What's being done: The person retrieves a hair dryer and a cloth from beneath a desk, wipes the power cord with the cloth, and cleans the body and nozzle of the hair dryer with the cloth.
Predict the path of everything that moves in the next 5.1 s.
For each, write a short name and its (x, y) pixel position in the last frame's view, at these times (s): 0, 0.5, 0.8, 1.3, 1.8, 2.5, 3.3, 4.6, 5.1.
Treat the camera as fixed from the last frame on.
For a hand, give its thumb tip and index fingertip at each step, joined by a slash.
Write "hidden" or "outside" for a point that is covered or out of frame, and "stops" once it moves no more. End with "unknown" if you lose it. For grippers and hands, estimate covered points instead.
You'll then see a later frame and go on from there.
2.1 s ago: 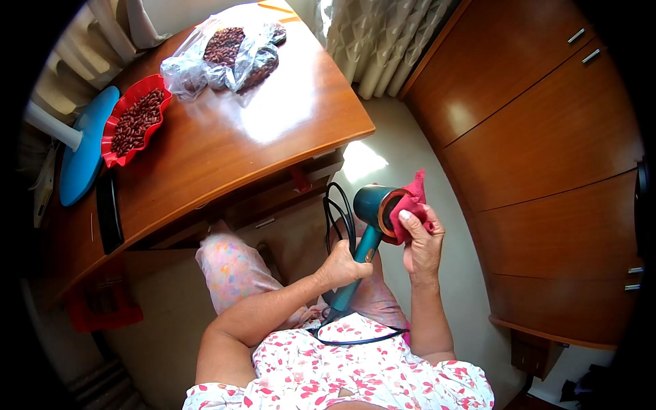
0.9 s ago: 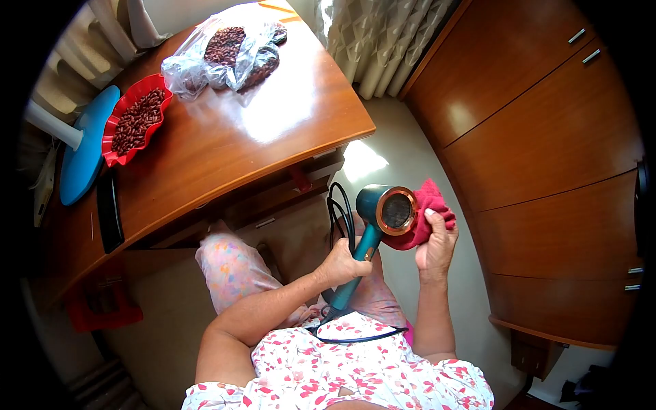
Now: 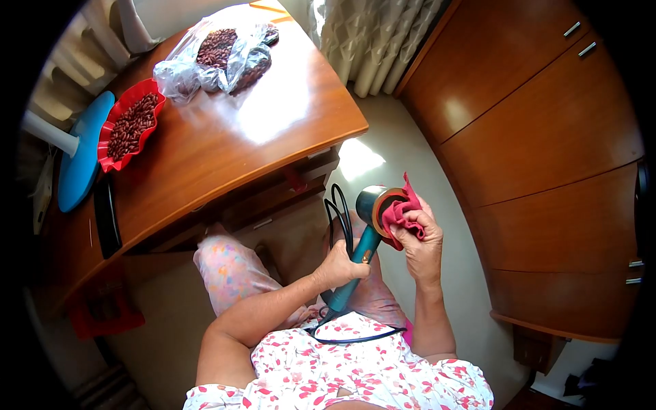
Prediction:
red cloth: (403, 213) (416, 207) (402, 200) (403, 198) (409, 219) (435, 233) (426, 210) (401, 244) (399, 225)
right hand: (392, 226)/(400, 219) (411, 209)/(418, 208) (404, 208)/(412, 192) (401, 202)/(410, 203) (412, 223)/(413, 211) (461, 230)/(457, 214) (432, 209)/(438, 199) (404, 220)/(400, 216) (399, 221)/(404, 209)

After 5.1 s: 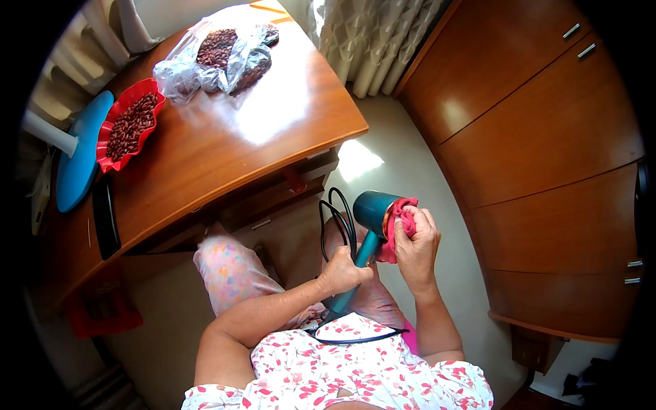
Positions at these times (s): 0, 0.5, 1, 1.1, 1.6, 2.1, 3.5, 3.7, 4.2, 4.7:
red cloth: (398, 225) (392, 239) (414, 224) (411, 220) (400, 211) (422, 239) (404, 247) (397, 247) (413, 228) (392, 212)
right hand: (399, 222)/(403, 210) (394, 236)/(389, 223) (420, 228)/(416, 215) (416, 228)/(413, 213) (405, 221)/(396, 203) (433, 227)/(430, 211) (413, 238)/(411, 229) (399, 241)/(397, 233) (426, 209)/(421, 206) (389, 214)/(395, 201)

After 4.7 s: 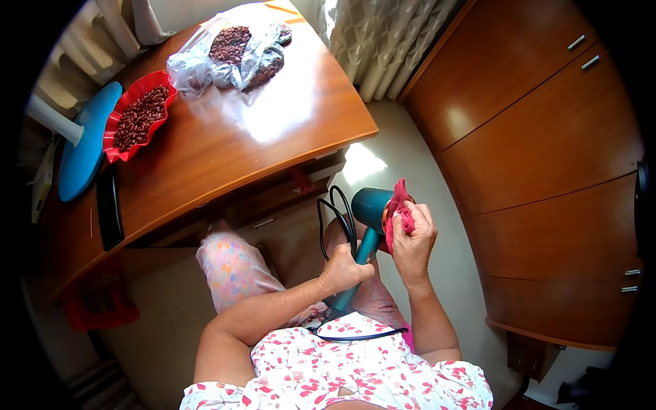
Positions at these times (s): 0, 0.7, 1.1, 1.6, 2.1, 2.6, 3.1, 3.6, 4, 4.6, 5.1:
red cloth: (399, 213) (397, 242) (422, 224) (398, 217) (400, 237) (411, 211) (402, 239) (416, 216) (404, 237) (410, 221) (422, 241)
right hand: (396, 215)/(402, 203) (401, 236)/(401, 228) (428, 215)/(435, 210) (392, 220)/(395, 207) (405, 241)/(399, 231) (417, 221)/(411, 207) (408, 238)/(403, 232) (421, 224)/(419, 209) (410, 237)/(406, 232) (415, 231)/(410, 217) (429, 233)/(429, 220)

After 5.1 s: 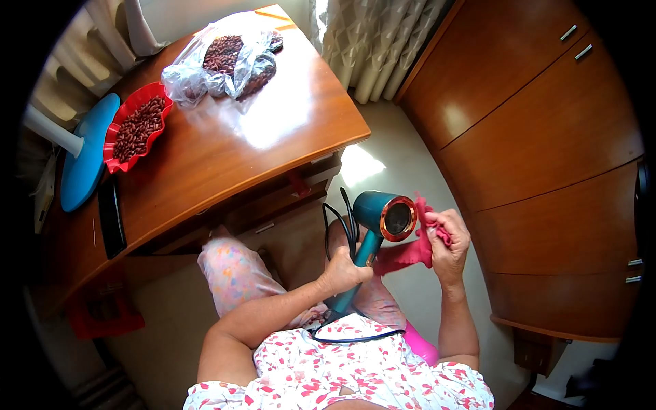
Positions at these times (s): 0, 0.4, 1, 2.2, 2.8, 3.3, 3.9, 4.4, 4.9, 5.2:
red cloth: (418, 240) (401, 232) (411, 221) (407, 224) (408, 235) (395, 257) (420, 245) (437, 234) (444, 244) (441, 235)
right hand: (425, 231)/(424, 219) (410, 238)/(404, 224) (415, 231)/(412, 215) (416, 227)/(411, 211) (416, 236)/(412, 226) (397, 237)/(391, 232) (440, 218)/(431, 210) (461, 215)/(458, 198) (485, 223)/(479, 226) (465, 220)/(471, 213)

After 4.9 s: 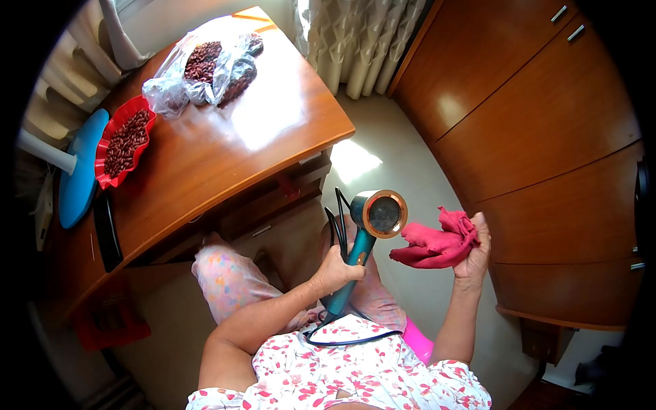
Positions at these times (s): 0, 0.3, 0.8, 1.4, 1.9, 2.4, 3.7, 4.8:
teal hair dryer with black cord: (367, 229) (367, 229) (360, 228) (364, 229) (377, 238) (379, 232) (372, 231) (403, 206)
red cloth: (439, 242) (433, 233) (380, 210) (395, 216) (404, 192) (420, 209) (412, 214) (392, 223)
right hand: (481, 217)/(475, 222) (458, 216)/(465, 208) (367, 219)/(375, 199) (413, 192)/(397, 195) (410, 185)/(393, 184) (417, 189)/(399, 185) (423, 200)/(401, 194) (406, 210)/(396, 198)

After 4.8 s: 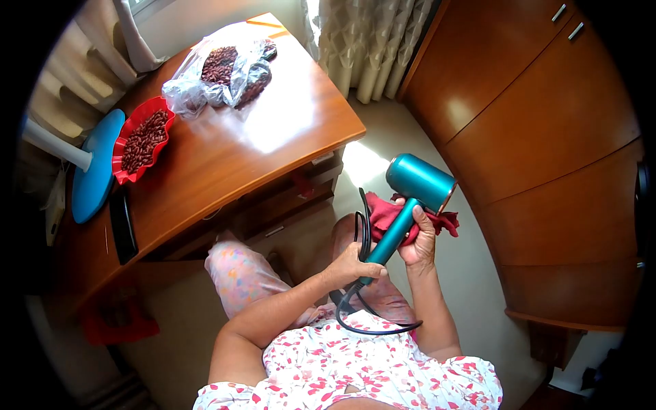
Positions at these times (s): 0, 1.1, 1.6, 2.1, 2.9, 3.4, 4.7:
teal hair dryer with black cord: (412, 203) (389, 196) (384, 204) (401, 201) (401, 204) (398, 202) (395, 200)
red cloth: (402, 219) (377, 217) (379, 201) (396, 198) (397, 200) (397, 199) (402, 224)
left hand: (384, 272)/(378, 264) (377, 269)/(374, 258) (377, 274)/(372, 265) (375, 253)/(379, 257) (378, 271)/(381, 262) (384, 274)/(382, 263) (374, 280)/(378, 266)
right hand: (415, 206)/(406, 195) (373, 219)/(379, 206) (401, 198)/(388, 189) (416, 196)/(409, 185) (412, 198)/(410, 186) (413, 200)/(407, 187) (409, 207)/(393, 199)

